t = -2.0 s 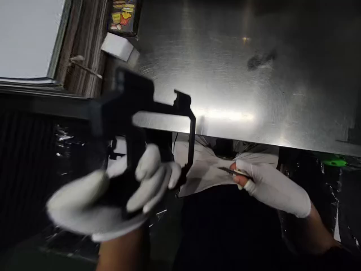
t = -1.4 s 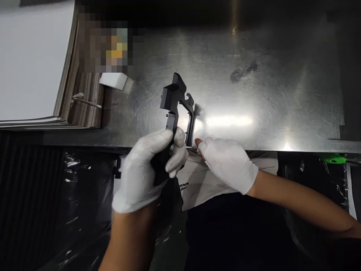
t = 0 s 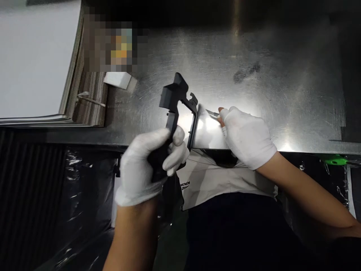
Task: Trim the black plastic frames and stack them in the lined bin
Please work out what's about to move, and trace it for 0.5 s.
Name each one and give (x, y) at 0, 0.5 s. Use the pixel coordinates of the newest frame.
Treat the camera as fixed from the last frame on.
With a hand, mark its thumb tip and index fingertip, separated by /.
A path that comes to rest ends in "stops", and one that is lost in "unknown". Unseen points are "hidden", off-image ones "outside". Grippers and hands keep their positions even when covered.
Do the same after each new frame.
black plastic frame: (177, 126) (169, 145)
slim utility knife: (216, 116) (238, 115)
left hand: (168, 125)/(179, 144) (103, 171)/(135, 179)
right hand: (222, 118)/(223, 122) (205, 130)/(188, 123)

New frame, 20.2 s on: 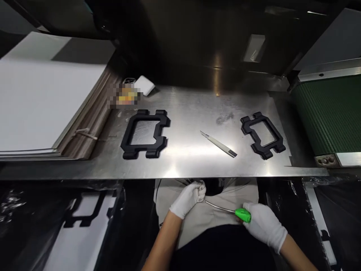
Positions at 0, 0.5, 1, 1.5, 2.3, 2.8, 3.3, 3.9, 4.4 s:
green air blow gun: (241, 215) (232, 201) (232, 201) (231, 201) (231, 201) (231, 201) (234, 200) (239, 204) (239, 205)
left hand: (204, 181)/(199, 189) (203, 177)/(204, 184) (204, 178)/(205, 185) (205, 178)/(205, 186) (206, 179)/(207, 186) (204, 179)/(206, 185) (208, 185)/(206, 192) (205, 201)/(201, 202) (203, 206)/(201, 207)
right hand: (240, 214)/(245, 218) (232, 203)/(238, 205) (230, 203)/(237, 204) (230, 204)/(236, 204) (230, 204)/(238, 205) (230, 201)/(238, 205) (232, 202)/(241, 204) (237, 211)/(246, 214) (237, 213)/(246, 214)

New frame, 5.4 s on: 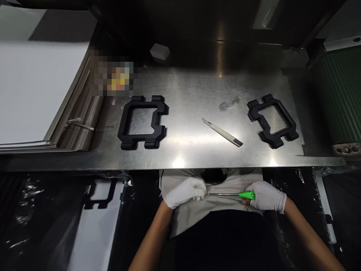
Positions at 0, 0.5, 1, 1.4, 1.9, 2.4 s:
left hand: (208, 193)/(204, 196) (209, 191)/(206, 192) (209, 183)/(210, 182) (205, 175)/(204, 185) (200, 185)/(201, 190) (201, 171)/(210, 180)
right hand: (243, 202)/(253, 202) (241, 201)/(252, 202) (240, 194)/(247, 199) (239, 197)/(247, 200) (244, 201)/(251, 203) (244, 201)/(250, 203)

